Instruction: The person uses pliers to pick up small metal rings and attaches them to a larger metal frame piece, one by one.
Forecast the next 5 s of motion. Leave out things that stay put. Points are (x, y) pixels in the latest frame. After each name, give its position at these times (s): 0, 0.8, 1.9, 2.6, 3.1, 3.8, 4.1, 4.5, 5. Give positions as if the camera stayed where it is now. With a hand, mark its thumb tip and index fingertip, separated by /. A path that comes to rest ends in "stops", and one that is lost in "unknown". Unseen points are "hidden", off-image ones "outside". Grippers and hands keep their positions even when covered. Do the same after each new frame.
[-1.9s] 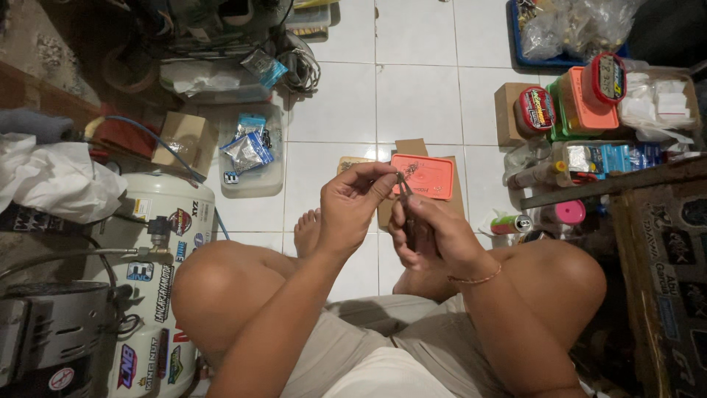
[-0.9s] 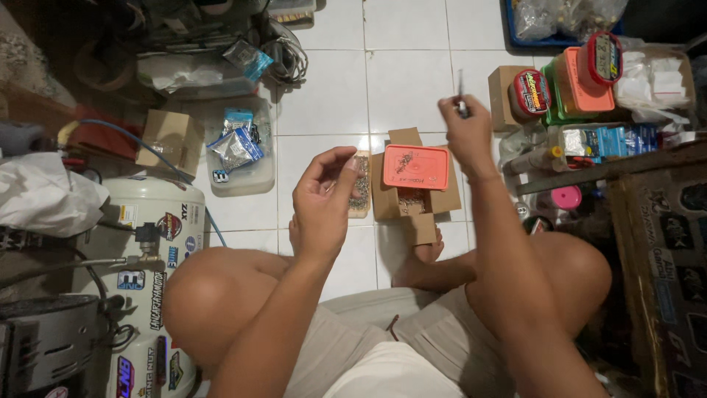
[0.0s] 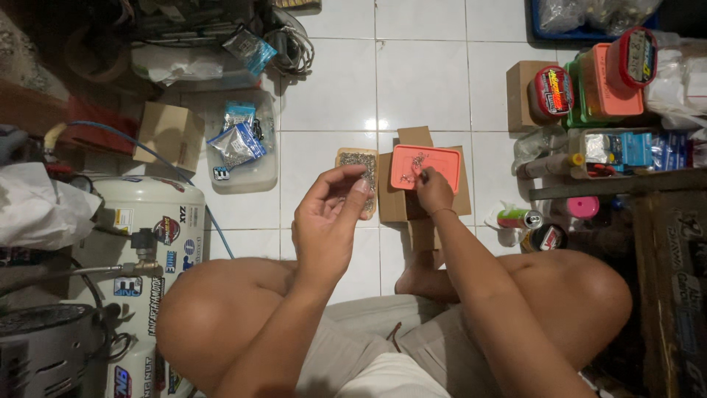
small dark-handled pliers: (423, 177) (428, 182) (408, 227) (407, 227) hidden hidden hidden (402, 218) (404, 225)
left hand: (365, 186)/(362, 171) (401, 203)/(386, 179) (399, 210)/(391, 197) (398, 211)/(390, 198) (393, 221)/(384, 209) (397, 215)/(389, 201) (395, 213)/(388, 201) (392, 221)/(388, 211) (389, 215)/(383, 200)
right hand: (418, 179)/(422, 176) (399, 193)/(401, 186) (413, 234)/(402, 198) (413, 233)/(402, 200) (410, 236)/(396, 203) (415, 238)/(401, 207) (414, 223)/(399, 197) (410, 220)/(396, 217) (411, 215)/(391, 228)

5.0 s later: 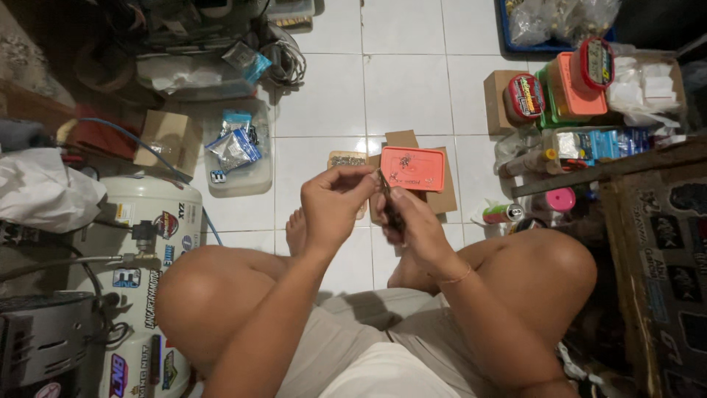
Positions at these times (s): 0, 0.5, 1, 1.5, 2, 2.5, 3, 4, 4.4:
small dark-handled pliers: (389, 201) (385, 194) (381, 192) (436, 174) (445, 165) hidden hidden hidden hidden
small metal frame piece: (377, 172) (377, 177) (374, 182) (344, 175) (351, 177) (350, 183) hidden hidden hidden
left hand: (374, 183)/(368, 170) (375, 186)/(368, 173) (370, 184)/(371, 176) (360, 169)/(362, 161) (363, 169)/(364, 158) (366, 179)/(366, 163) (367, 172)/(366, 160) stops
right hand: (395, 191)/(377, 205) (395, 198)/(382, 195) (387, 200)/(385, 191) (446, 167)/(423, 177) (450, 154)/(434, 167) (434, 179)/(446, 184) (431, 175)/(443, 180) (428, 182)/(440, 187) (421, 173)/(431, 182)

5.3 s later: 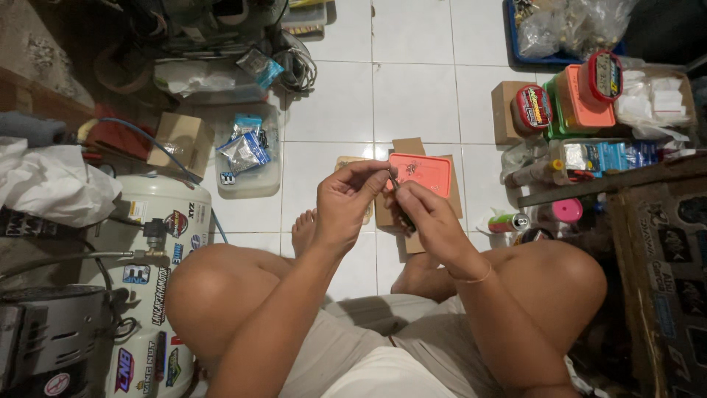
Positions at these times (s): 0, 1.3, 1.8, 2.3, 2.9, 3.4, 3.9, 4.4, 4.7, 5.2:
small dark-handled pliers: (402, 206) (402, 202) (403, 200) (433, 147) (402, 178) (425, 169) (401, 150) (436, 174) (408, 196) (402, 197)
left hand: (388, 173)/(386, 162) (390, 174)/(389, 164) (388, 171)/(386, 160) (353, 159)/(350, 145) (354, 158)/(350, 142) (356, 160)/(351, 145) (379, 172)/(370, 152) (384, 183)/(381, 166) (383, 183)/(378, 170) (388, 189)/(387, 181)
right hand: (400, 191)/(386, 207) (412, 187)/(393, 217) (408, 183)/(393, 213) (419, 148)/(426, 152) (397, 186)/(399, 181) (408, 170)/(411, 170) (383, 160)/(384, 153) (412, 178)/(414, 166) (416, 191)/(400, 171) (418, 199)/(397, 171)

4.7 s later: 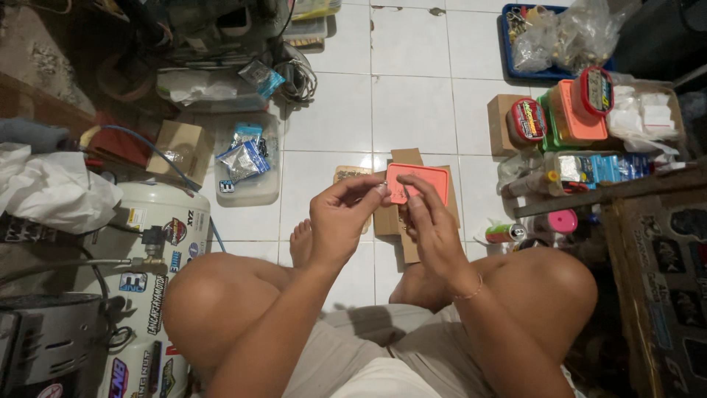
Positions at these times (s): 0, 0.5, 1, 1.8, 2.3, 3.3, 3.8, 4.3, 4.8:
small dark-handled pliers: (409, 203) (404, 205) hidden hidden (403, 212) (401, 217) (402, 217) (411, 209) (472, 186)
small metal frame piece: (386, 185) (396, 186) (394, 184) (392, 189) (398, 192) (391, 192) (390, 189) hidden hidden
left hand: (384, 191)/(380, 178) (390, 197)/(389, 189) (390, 198)/(390, 191) (392, 207)/(391, 199) (393, 202)/(393, 194) (387, 203)/(389, 197) (390, 201)/(390, 196) (378, 193)/(383, 191) (361, 183)/(368, 169)
right hand: (417, 199)/(401, 179) (419, 207)/(398, 179) (417, 213)/(401, 186) (413, 219)/(397, 190) (409, 213)/(392, 214) (407, 209)/(389, 220) (411, 206)/(391, 219) (415, 198)/(399, 213) (480, 171)/(457, 180)

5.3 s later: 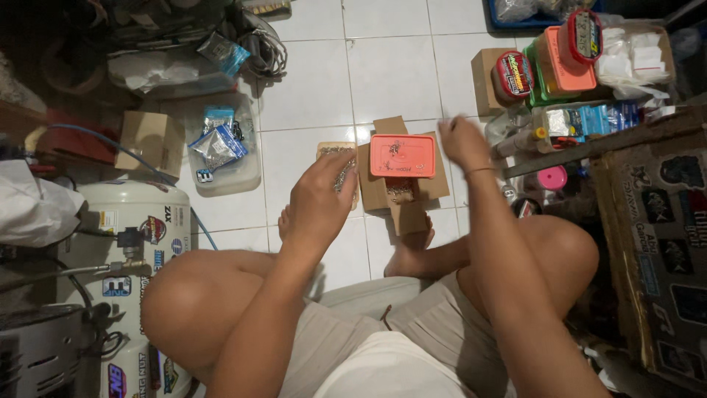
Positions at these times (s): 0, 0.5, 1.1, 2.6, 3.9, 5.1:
small dark-handled pliers: (447, 122) hidden hidden (380, 198) (390, 185) (397, 161)
left hand: (353, 172)/(353, 155) (354, 167)/(354, 154) (354, 166)/(355, 153) (366, 171)/(362, 161) (358, 167)/(357, 152) (310, 151)/(347, 131)
right hand: (438, 123)/(451, 130) (422, 177)/(432, 177) (420, 175)/(430, 178) (389, 187)/(371, 215) (395, 173)/(381, 204) (387, 163)/(394, 165)

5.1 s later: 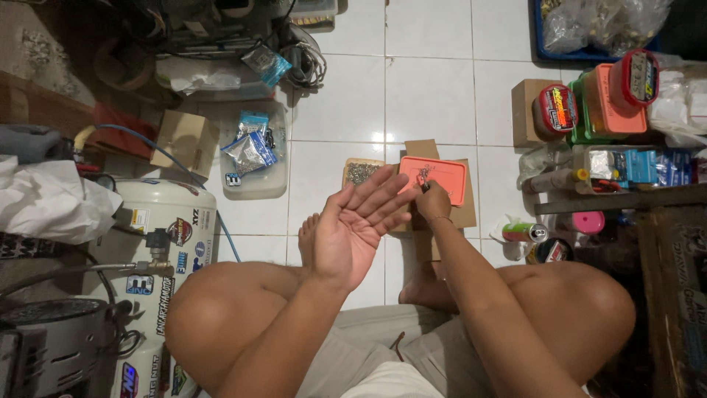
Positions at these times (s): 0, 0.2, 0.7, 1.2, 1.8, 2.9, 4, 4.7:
small dark-handled pliers: (425, 186) (423, 183) (426, 184) (423, 152) (441, 221) (417, 234) stops
left hand: (349, 185)/(389, 167) (348, 187)/(392, 176) (351, 190)/(394, 195) (370, 185)/(371, 171) (392, 204)/(389, 197) (401, 226)/(398, 223) (395, 218)/(401, 218) (394, 217)/(400, 215)
right hand: (415, 188)/(422, 190) (415, 185)/(422, 188) (420, 185)/(425, 190) (398, 154)/(397, 158) (414, 215)/(417, 208) (427, 240)/(406, 206) (425, 224)/(400, 240) (423, 224)/(401, 239)

